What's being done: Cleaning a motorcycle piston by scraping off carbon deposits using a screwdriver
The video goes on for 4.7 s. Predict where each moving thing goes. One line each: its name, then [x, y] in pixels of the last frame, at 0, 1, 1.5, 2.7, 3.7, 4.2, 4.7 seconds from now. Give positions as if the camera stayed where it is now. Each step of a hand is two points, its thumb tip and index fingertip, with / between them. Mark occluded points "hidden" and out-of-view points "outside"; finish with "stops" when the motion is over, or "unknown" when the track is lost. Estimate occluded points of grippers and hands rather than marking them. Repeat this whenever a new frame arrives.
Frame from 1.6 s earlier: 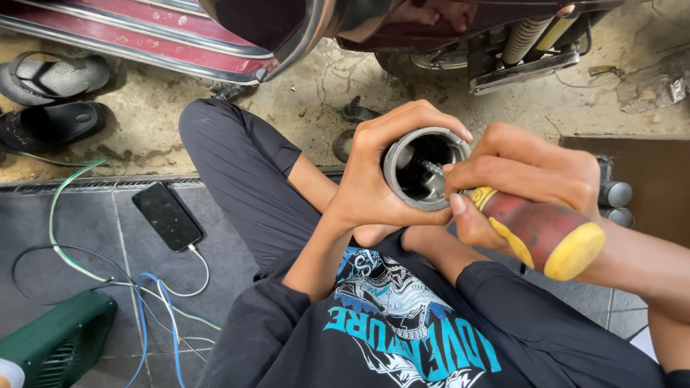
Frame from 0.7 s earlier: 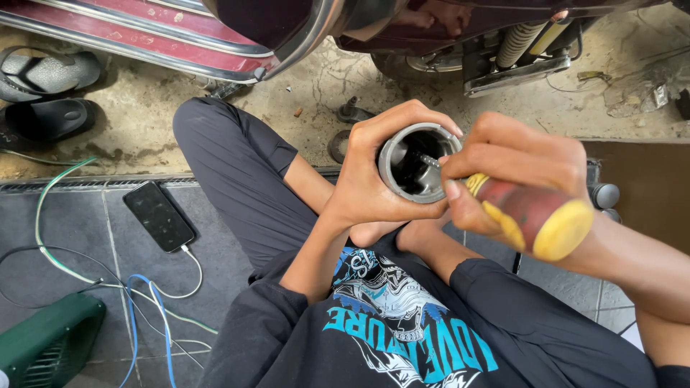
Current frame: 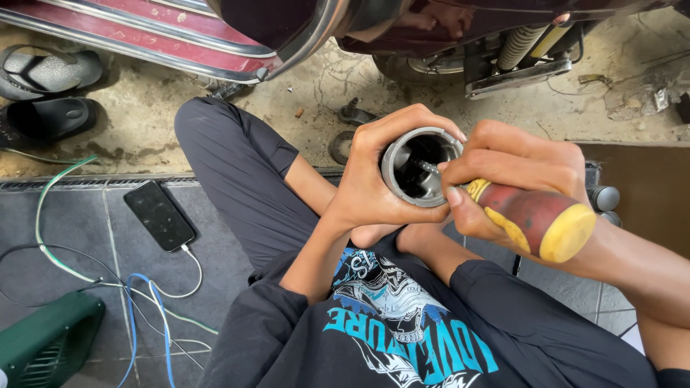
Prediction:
gray metal piston: [424, 167] [424, 170] [432, 176] [431, 175] [436, 180] [435, 167] [431, 160]
red and yellow screwdriver: [517, 211] [530, 209] [535, 214] [535, 231] [554, 197] [546, 221] [529, 239]
left hand: [461, 191]/[458, 142] [462, 198]/[460, 146] [467, 203]/[468, 154] [465, 206]/[467, 152] [467, 212]/[470, 159] [470, 211]/[444, 137] [437, 223]/[423, 121]
right hand: [447, 185]/[444, 191] [456, 178]/[457, 194] [461, 187]/[457, 190] [462, 198]/[459, 200] [467, 180]/[468, 188] [475, 204]/[466, 175] [461, 215]/[488, 197]

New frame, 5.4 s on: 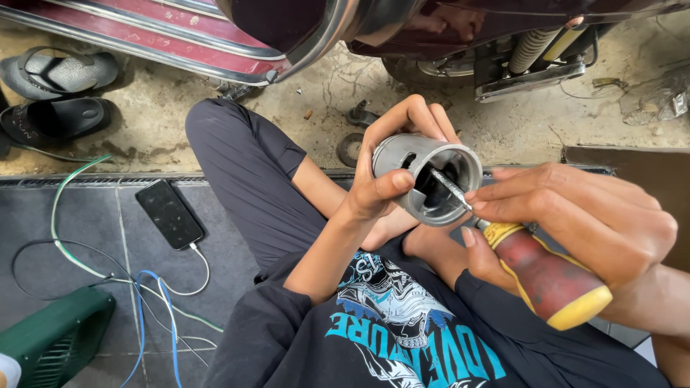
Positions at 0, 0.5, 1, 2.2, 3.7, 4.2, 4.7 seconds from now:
red and yellow screwdriver: [528, 261] [524, 258] [541, 231] [535, 278] [526, 259] [540, 261] [528, 271]
left hand: [410, 178]/[438, 148] [410, 159]/[423, 156] [420, 165]/[428, 162] [426, 168]/[431, 171] [427, 159]/[435, 167] stops
right hand: [464, 226]/[480, 217] [457, 233]/[473, 219] [468, 211]/[485, 197] [470, 244]/[484, 237] [460, 233]/[473, 224] [473, 230]/[482, 218] [467, 238]/[477, 230]

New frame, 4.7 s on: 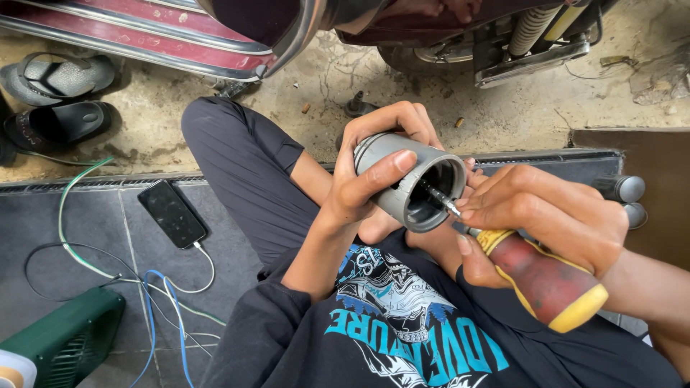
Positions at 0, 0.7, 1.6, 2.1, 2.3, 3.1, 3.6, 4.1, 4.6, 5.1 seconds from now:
gray metal piston: [411, 181] [404, 178] [415, 168] [419, 169] [418, 170] [412, 171] [414, 181] [408, 179] [403, 177] [400, 168]
red and yellow screwdriver: [524, 265] [511, 261] [521, 240] [503, 258] [505, 257] [468, 283] [470, 294] [477, 282] [494, 274] [476, 260]
left hand: [412, 155]/[427, 160] [401, 152]/[415, 157] [404, 131]/[417, 146] [403, 127]/[421, 147] [403, 127]/[422, 148] [407, 126]/[419, 152] [414, 145]/[422, 165] [399, 136]/[420, 159] [386, 135]/[409, 156] [379, 122]/[405, 147]
right hand: [461, 233]/[472, 223] [446, 232]/[462, 219] [456, 215]/[470, 199] [437, 231]/[454, 214] [459, 240]/[456, 215] [440, 250]/[429, 235] [437, 257]/[432, 237] [446, 249]/[436, 243] [449, 253]/[437, 230] [438, 236]/[433, 221]

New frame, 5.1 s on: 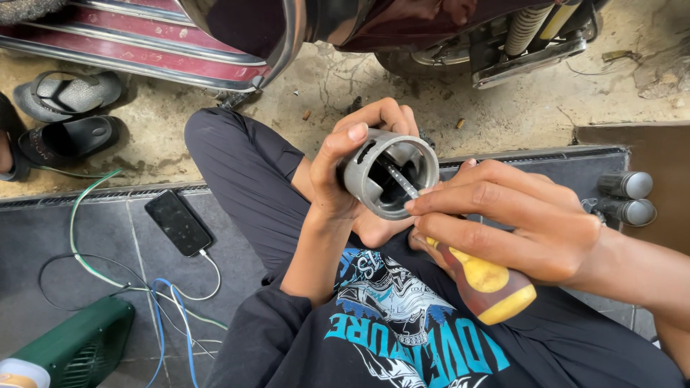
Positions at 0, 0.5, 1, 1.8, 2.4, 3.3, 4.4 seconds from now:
gray metal piston: [389, 174] [392, 179] [393, 190] [392, 171] [421, 142] [405, 138] [402, 141]
red and yellow screwdriver: [465, 262] [477, 265] [489, 265] [484, 253] [498, 217] [471, 196] [481, 193]
left hand: [365, 129]/[395, 152] [374, 136]/[400, 161] [376, 148]/[403, 173] [370, 132]/[395, 151] [359, 115]/[392, 94] [381, 102]/[402, 101] [378, 106]/[400, 104]
right hand: [427, 239]/[422, 224] [429, 247]/[426, 228] [439, 254]/[428, 223] [452, 231]/[422, 211] [445, 201]/[446, 169] [429, 181]/[431, 155] [430, 182]/[430, 155]

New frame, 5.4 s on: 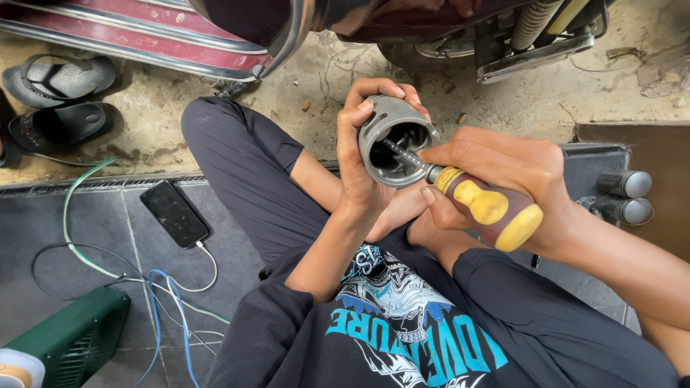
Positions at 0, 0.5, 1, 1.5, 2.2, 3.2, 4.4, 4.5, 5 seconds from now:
gray metal piston: [398, 140] [404, 139] [406, 138] [413, 134] [362, 115] [386, 131] stops
red and yellow screwdriver: [474, 198] [473, 200] [484, 192] [500, 176] [431, 172] [432, 205] [451, 193] stops
left hand: [372, 104]/[397, 103] [378, 104]/[401, 101] [381, 103]/[405, 101] [384, 101]/[407, 95] [336, 86]/[354, 74] [366, 86]/[387, 95] [371, 89]/[389, 96] stops
right hand: [429, 187]/[425, 159] [440, 179]/[430, 160] [435, 183]/[432, 155] [449, 167]/[440, 148] [388, 167]/[388, 131] [400, 193]/[398, 158] [410, 175]/[411, 149] stops

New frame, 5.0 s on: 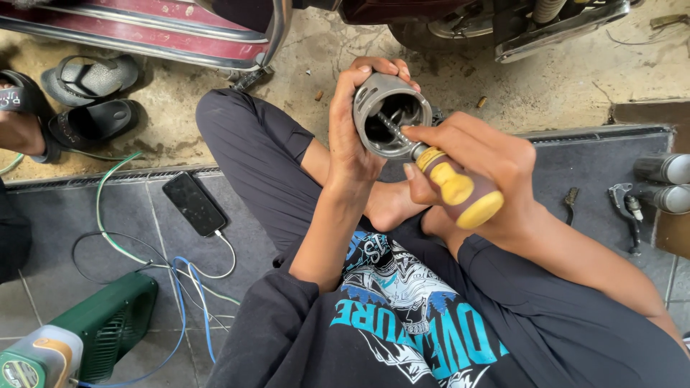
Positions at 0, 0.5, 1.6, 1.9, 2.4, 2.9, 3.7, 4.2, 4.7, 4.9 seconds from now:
red and yellow screwdriver: [448, 179] [463, 169] [461, 175] [464, 176] [468, 167] [468, 179] [433, 182] [433, 184] [445, 190] [443, 190]
left hand: [373, 71]/[390, 78] [374, 74]/[392, 80] [375, 72]/[392, 80] [376, 74]/[394, 80] [378, 76]/[393, 82] [373, 70]/[391, 77] [359, 71]/[378, 76] [357, 71]/[375, 74] [366, 70]/[386, 75] [364, 68]/[384, 73]
right hand: [410, 158]/[408, 136] [422, 152]/[414, 134] [418, 156]/[418, 133] [421, 152]/[418, 133] [424, 154]/[415, 138] [424, 161]/[420, 141] [401, 163]/[398, 138] [409, 165]/[404, 139] [404, 175]/[406, 145] [410, 169]/[405, 143]

